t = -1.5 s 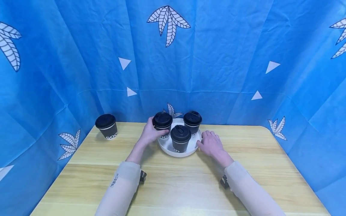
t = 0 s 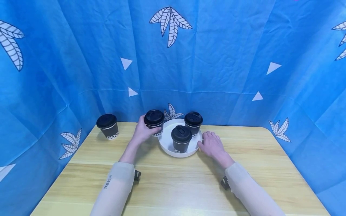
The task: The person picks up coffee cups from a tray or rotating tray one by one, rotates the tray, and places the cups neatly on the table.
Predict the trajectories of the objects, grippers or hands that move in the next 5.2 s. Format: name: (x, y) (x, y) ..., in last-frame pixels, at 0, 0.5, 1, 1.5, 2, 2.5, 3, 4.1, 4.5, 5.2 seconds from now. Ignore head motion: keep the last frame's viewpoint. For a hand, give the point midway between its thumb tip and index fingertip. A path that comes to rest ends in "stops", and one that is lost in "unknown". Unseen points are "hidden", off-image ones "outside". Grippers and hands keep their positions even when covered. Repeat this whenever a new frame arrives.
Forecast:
black lidded coffee cup: (155, 122) (150, 122) (144, 124) (140, 124) (135, 124) (131, 125) (128, 125) stops
left hand: (151, 121) (147, 122) (140, 123) (136, 124) (131, 123) (127, 124) (125, 125) (125, 127) (120, 128) (132, 123)

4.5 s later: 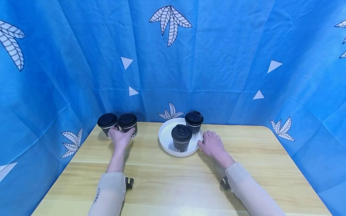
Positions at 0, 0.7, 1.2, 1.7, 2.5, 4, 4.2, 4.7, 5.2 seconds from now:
black lidded coffee cup: (182, 138) (182, 138) (182, 138) (182, 138) (180, 138) (175, 137) stops
black lidded coffee cup: (194, 122) (194, 122) (194, 122) (194, 122) (194, 123) (196, 127) stops
left hand: (121, 128) (133, 122) (151, 129) (157, 136) (157, 136) (157, 136) (157, 135) stops
right hand: (200, 140) (200, 140) (199, 140) (199, 140) (202, 132) (200, 139) (199, 139) (202, 135) (201, 136)

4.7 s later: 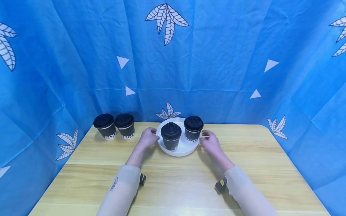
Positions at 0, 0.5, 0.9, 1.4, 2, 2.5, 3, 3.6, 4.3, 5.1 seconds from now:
black lidded coffee cup: (171, 136) (170, 136) (170, 135) (168, 134) (168, 133) (167, 133) (166, 132) (165, 131) stops
black lidded coffee cup: (193, 128) (193, 129) (193, 130) (193, 131) (192, 132) (192, 133) (191, 134) (189, 135) stops

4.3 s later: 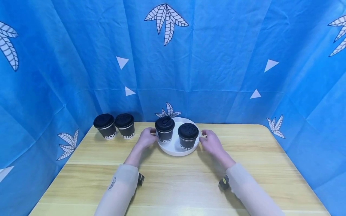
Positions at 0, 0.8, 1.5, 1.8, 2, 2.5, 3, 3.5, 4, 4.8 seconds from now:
black lidded coffee cup: (165, 130) (165, 129) (165, 129) (165, 129) (165, 129) (165, 129) (165, 129) (165, 129) (163, 127) (156, 125)
left hand: (154, 135) (154, 134) (153, 130) (155, 128) (158, 128) (160, 128) (161, 130) (161, 129) (159, 128) (153, 126)

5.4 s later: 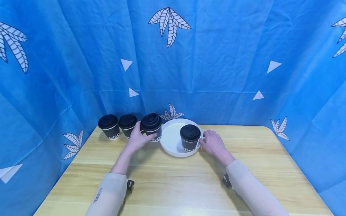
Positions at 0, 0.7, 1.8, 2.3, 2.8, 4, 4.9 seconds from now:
black lidded coffee cup: (152, 127) (141, 129) (123, 137) (114, 139) (107, 140) (100, 142) (100, 141)
left hand: (148, 128) (137, 130) (121, 137) (111, 139) (103, 143) (93, 144) (93, 132)

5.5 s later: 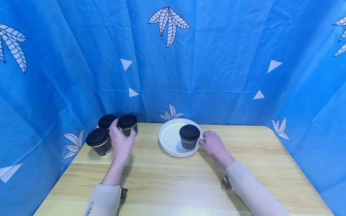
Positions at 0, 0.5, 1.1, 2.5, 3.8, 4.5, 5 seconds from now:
black lidded coffee cup: (189, 137) (189, 137) (189, 137) (188, 138) (185, 139) stops
left hand: (121, 125) (140, 126) (154, 132) (158, 137) stops

